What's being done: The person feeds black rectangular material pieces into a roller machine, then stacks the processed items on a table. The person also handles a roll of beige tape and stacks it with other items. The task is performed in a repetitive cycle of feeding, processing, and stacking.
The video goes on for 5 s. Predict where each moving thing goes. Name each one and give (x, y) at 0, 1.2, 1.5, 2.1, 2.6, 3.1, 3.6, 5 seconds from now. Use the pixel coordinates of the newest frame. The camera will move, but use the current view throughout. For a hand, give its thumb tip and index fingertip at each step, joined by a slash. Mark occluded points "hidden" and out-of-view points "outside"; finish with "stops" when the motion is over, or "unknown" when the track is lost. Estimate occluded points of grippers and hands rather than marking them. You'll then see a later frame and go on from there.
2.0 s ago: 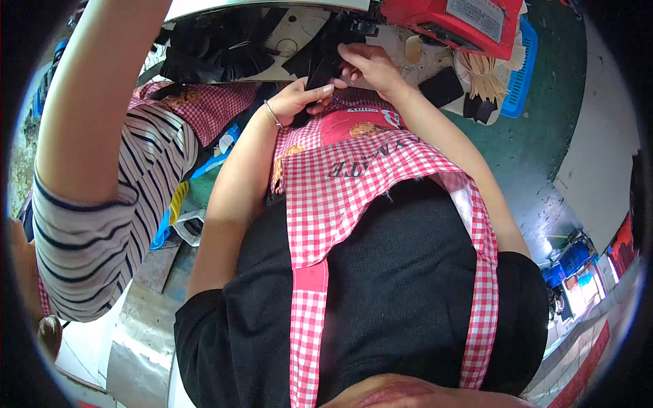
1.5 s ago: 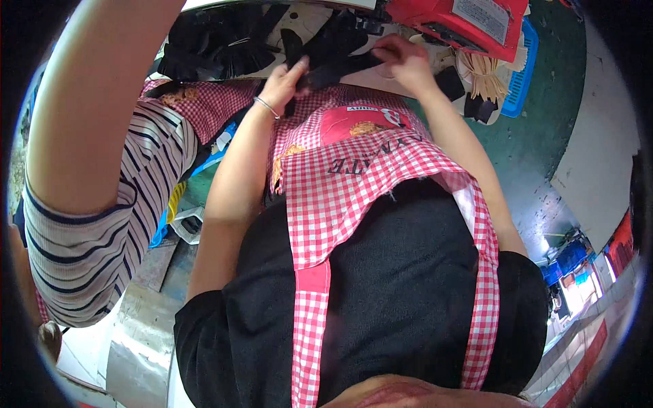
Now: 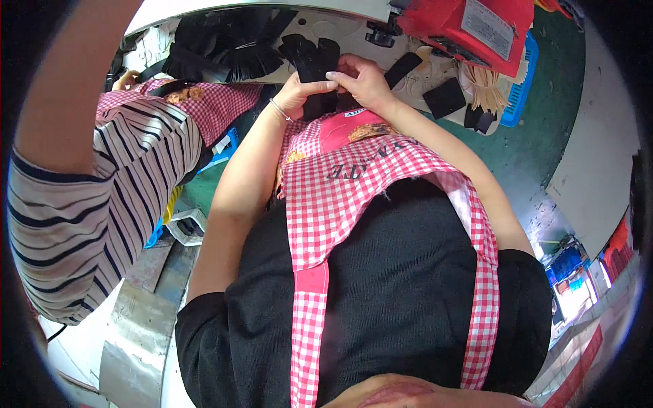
bundle of black strips: (317, 76) (331, 75) (307, 72) (269, 104) (302, 102) (328, 95) (383, 135) (346, 29)
single black strip: hidden hidden hidden hidden (307, 81) (364, 58) (417, 75) (417, 75)
left hand: (332, 86)/(338, 76) (343, 74)/(356, 78) (314, 61)/(329, 68) (274, 95)/(281, 89) (299, 84)/(315, 85) (342, 88)/(345, 88) (376, 144)/(385, 126) (326, 34)/(319, 21)
right hand: (326, 75)/(330, 70) (365, 78)/(363, 75) (351, 135)/(336, 128) (279, 38)/(272, 23) (345, 108)/(329, 108) (369, 93)/(373, 78) (398, 130)/(398, 119) outside

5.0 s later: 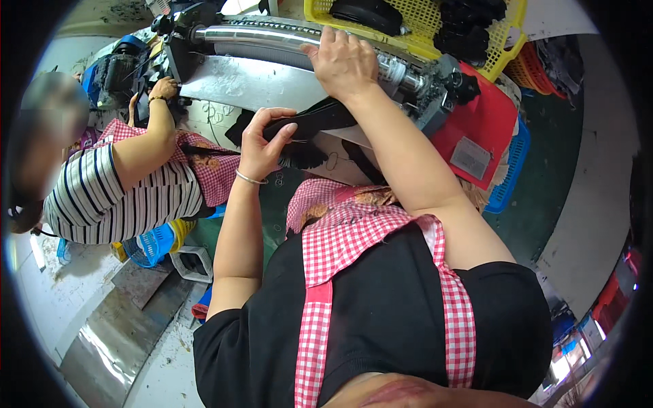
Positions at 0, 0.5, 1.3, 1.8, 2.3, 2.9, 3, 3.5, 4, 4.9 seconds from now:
bundle of black strips: (309, 121) (307, 107) (307, 103) (310, 102) (313, 112) (311, 96) (311, 98) (309, 102) (306, 101) (304, 97)
left hand: (293, 126)/(291, 115) (287, 110)/(281, 109) (294, 93)/(287, 96) (290, 91)/(287, 94) (298, 100)/(296, 102) (291, 99)/(290, 94) (293, 100)/(291, 99) (292, 98)/(286, 95) (292, 95)/(287, 94) (293, 84)/(283, 85)
right hand: (302, 49)/(332, 32) (367, 6)/(369, 0) (326, 42)/(336, 48) (335, 38)/(341, 43) (347, 43)/(347, 44) (344, 33)/(339, 26) (345, 30)/(338, 27) (346, 37)/(343, 36) (351, 41)/(339, 37) (355, 34)/(330, 22)

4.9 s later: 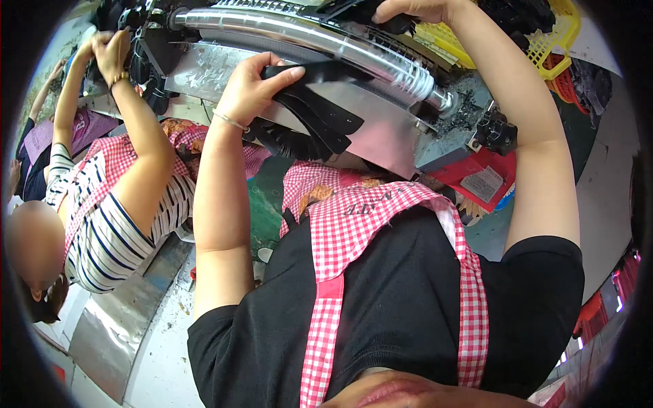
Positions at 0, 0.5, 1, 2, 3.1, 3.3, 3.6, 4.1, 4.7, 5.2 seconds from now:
bundle of black strips: (309, 104) (310, 111) (354, 22) (365, 15) outside stops
single black strip: hidden hidden hidden hidden hidden (400, 181) (377, 161) (354, 145) (345, 149) (328, 159)
single black strip: hidden hidden hidden hidden hidden (419, 184) (419, 184) (419, 184) (387, 179) (332, 171)
left hand: (297, 79)/(285, 78) (300, 85)/(289, 87) (299, 80)/(286, 81) (273, 79)/(254, 72) (292, 129)/(281, 122) (346, 203)/(354, 188) (374, 168)/(370, 150) (360, 128)/(349, 113) (377, 181)/(383, 173) (316, 160)/(317, 142)
right hand: (377, 25)/(346, 5) (360, 34)/(353, 13) (367, 22)/(348, 12) (375, 34)/(356, 9) (559, 18)/(564, 14) (600, 120)/(598, 116) (471, 223)/(466, 218) (418, 159)/(419, 148) (388, 204)/(389, 197) (354, 139)/(358, 125)

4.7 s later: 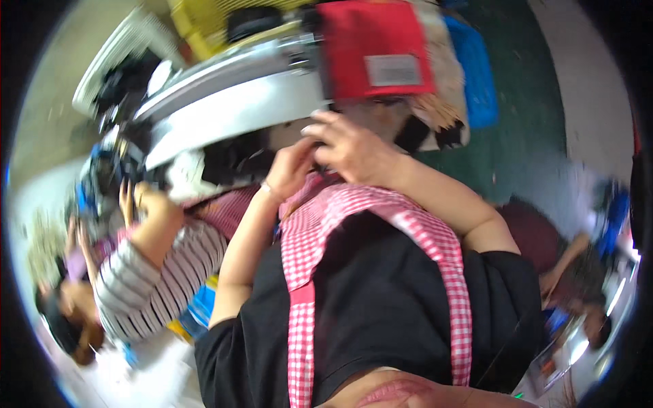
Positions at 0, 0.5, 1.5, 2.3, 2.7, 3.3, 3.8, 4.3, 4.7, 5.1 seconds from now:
single black strip: (282, 148) (236, 146) (200, 109) (200, 65) hidden hidden hidden hidden hidden hidden
single black strip: (309, 139) (232, 147) (205, 120) (191, 58) hidden hidden hidden hidden hidden hidden
left hand: (314, 151)/(319, 143) (237, 157)/(233, 144) (193, 126)/(197, 138) (179, 131)/(182, 135) (201, 145)/(202, 144) unknown
right hand: (326, 160)/(321, 153) (231, 116)/(228, 106) (194, 58)/(195, 61) (194, 43)/(201, 39) outside unknown

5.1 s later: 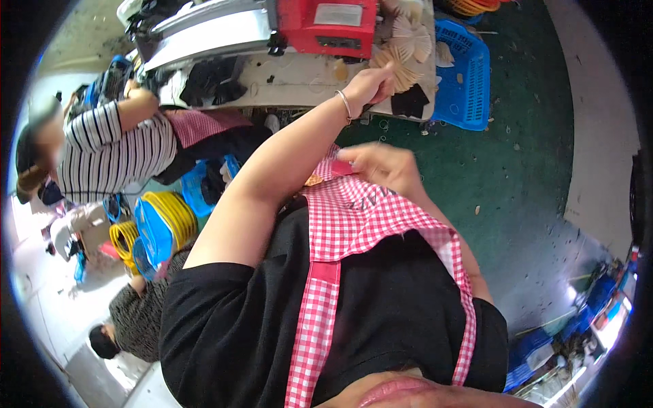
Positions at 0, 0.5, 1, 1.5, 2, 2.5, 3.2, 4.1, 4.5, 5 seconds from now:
bundle of black strips: outside outside outside outside outside outside outside (206, 95) (252, 83) (251, 78)
left hand: (393, 63)/(397, 89) (326, 29)/(352, 21) (320, 105)/(343, 91) (233, 63)/(246, 52) (223, 55)/(239, 43) (204, 41)/(221, 30) outside (198, 83)/(209, 65) (254, 93)/(260, 78) (256, 83)/(266, 70)
right hand: (357, 158)/(349, 154) (335, 110)/(332, 74) outside outside outside (273, 1)/outside outside (321, 83)/(323, 78) (281, 82)/(280, 73) (273, 72)/(279, 64)

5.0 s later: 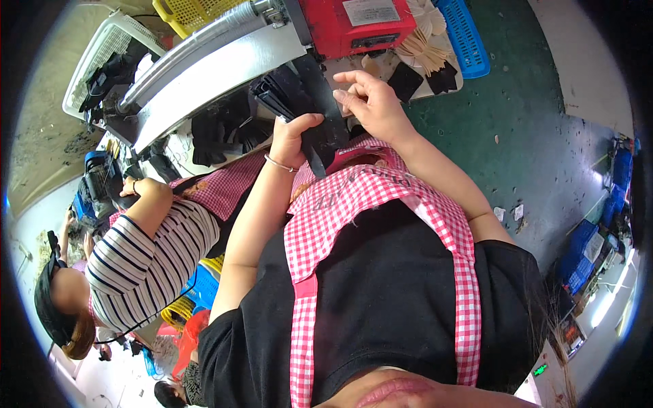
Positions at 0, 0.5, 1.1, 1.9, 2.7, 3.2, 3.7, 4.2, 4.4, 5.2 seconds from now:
bundle of black strips: (304, 112) (296, 114) (299, 106) (291, 14) outside outside stops
white rubber band: (339, 105) (333, 100) (325, 92) (269, 12) outside outside outside hidden hidden hidden
left hand: (320, 117)/(321, 96) (314, 114)/(317, 102) (318, 119)/(325, 85) (315, 49)/(306, 30) outside outside (316, 70)/outside (145, 136)/(178, 66) (139, 124)/(187, 67) (243, 134)/(264, 121)
right hand: (335, 97)/(333, 86) (315, 120)/(318, 117) (336, 65)/(328, 58) (314, 41)/outside outside outside (238, 111)/(207, 101) (166, 196)/(124, 164) (180, 156)/(186, 168) (370, 29)/(372, 19)

